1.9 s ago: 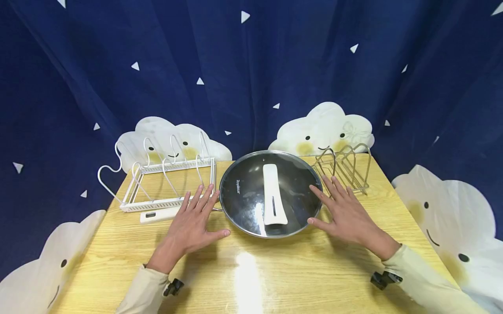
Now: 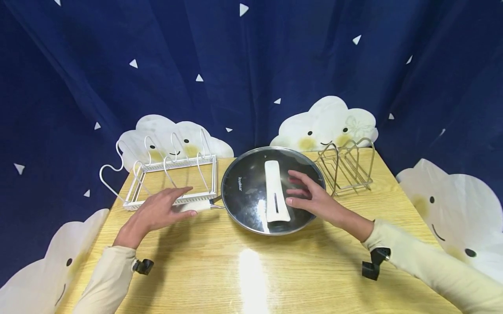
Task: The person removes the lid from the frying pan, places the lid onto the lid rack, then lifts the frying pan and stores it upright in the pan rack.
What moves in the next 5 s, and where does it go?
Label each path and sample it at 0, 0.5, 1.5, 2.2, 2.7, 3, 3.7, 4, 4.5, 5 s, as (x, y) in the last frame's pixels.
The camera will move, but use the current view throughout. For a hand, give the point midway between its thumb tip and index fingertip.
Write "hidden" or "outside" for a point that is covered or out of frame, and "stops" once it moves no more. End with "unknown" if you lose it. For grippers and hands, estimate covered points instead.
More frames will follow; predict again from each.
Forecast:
right hand: (290, 185) (287, 189) (277, 197) (270, 201) (269, 201) (269, 200) (270, 199) (270, 199) (271, 200) (274, 194)

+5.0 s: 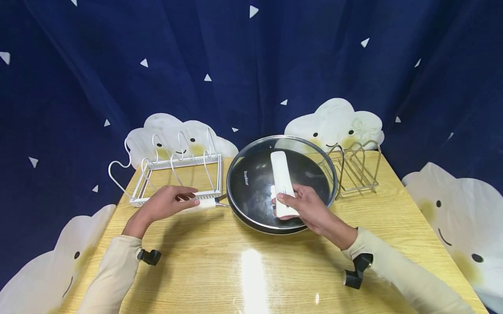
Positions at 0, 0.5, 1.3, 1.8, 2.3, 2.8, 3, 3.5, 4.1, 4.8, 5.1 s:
glass pan lid with white handle: (282, 181) (292, 174) (327, 156) (348, 143) (374, 133) (398, 127) (406, 125) (427, 121) (436, 122) (420, 127) (415, 126)
left hand: (201, 197) (212, 187) (243, 171) (258, 161) (281, 151) (302, 147) (308, 147) (321, 147) (335, 146) stops
right hand: (279, 194) (289, 187) (321, 175) (341, 165) (364, 158) (384, 155) (390, 155) (406, 152) (418, 151) (402, 156) (396, 157)

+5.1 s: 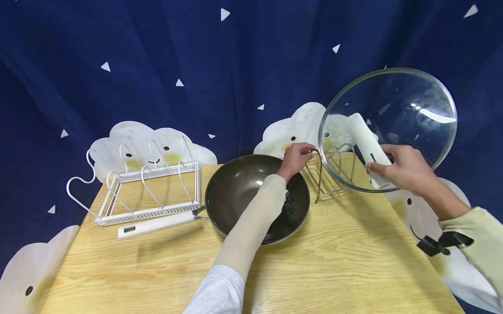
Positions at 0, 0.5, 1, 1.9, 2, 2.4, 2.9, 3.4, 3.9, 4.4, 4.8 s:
glass pan lid with white handle: (386, 130) (379, 133) (370, 135) (364, 135) (363, 135) (362, 135) (360, 136) (358, 138) (353, 137) (352, 138) (348, 138)
right hand: (370, 160) (364, 162) (358, 164) (354, 163) (352, 162) (352, 162) (350, 163) (350, 164) (345, 167) (344, 167) (342, 169)

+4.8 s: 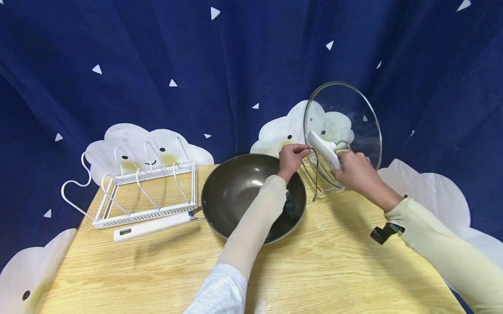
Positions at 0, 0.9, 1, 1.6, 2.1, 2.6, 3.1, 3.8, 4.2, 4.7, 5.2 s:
glass pan lid with white handle: (343, 135) (335, 136) (333, 136) (329, 137) (328, 138) stops
left hand: (311, 148) (310, 149) (309, 149) (308, 152) (305, 151) (293, 154) (282, 163) (229, 185) (202, 195) (186, 212) (182, 215)
right hand: (337, 167) (331, 171) (330, 171) (326, 173) (325, 174) (323, 168) (310, 166) (292, 182) (291, 187) (294, 191) (298, 193)

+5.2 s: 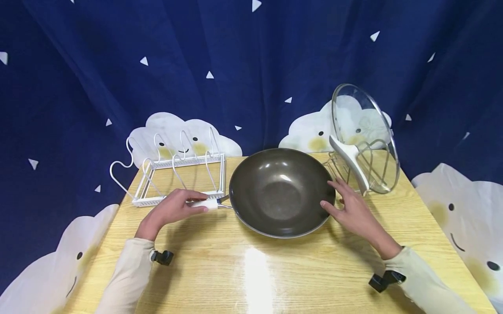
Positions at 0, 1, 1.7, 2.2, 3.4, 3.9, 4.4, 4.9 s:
dark frying pan with white handle: (282, 192) (282, 192) (280, 190) (278, 188) (274, 185) (274, 183) stops
left hand: (211, 203) (211, 204) (211, 207) (213, 212) (218, 221) (223, 226) (227, 230) (234, 232)
right hand: (328, 191) (332, 190) (331, 185) (325, 177) (318, 165) (314, 160) (310, 155) (305, 152)

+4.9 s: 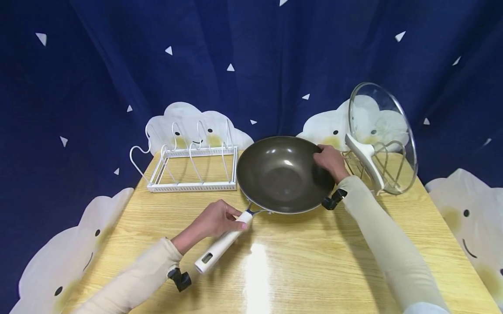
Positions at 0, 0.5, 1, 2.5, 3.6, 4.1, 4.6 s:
left hand: (247, 223) (255, 223) (262, 222) (282, 228) (283, 244) (291, 255) (293, 259)
right hand: (319, 150) (315, 144) (311, 142) (300, 132) (302, 150) (304, 177) (303, 208)

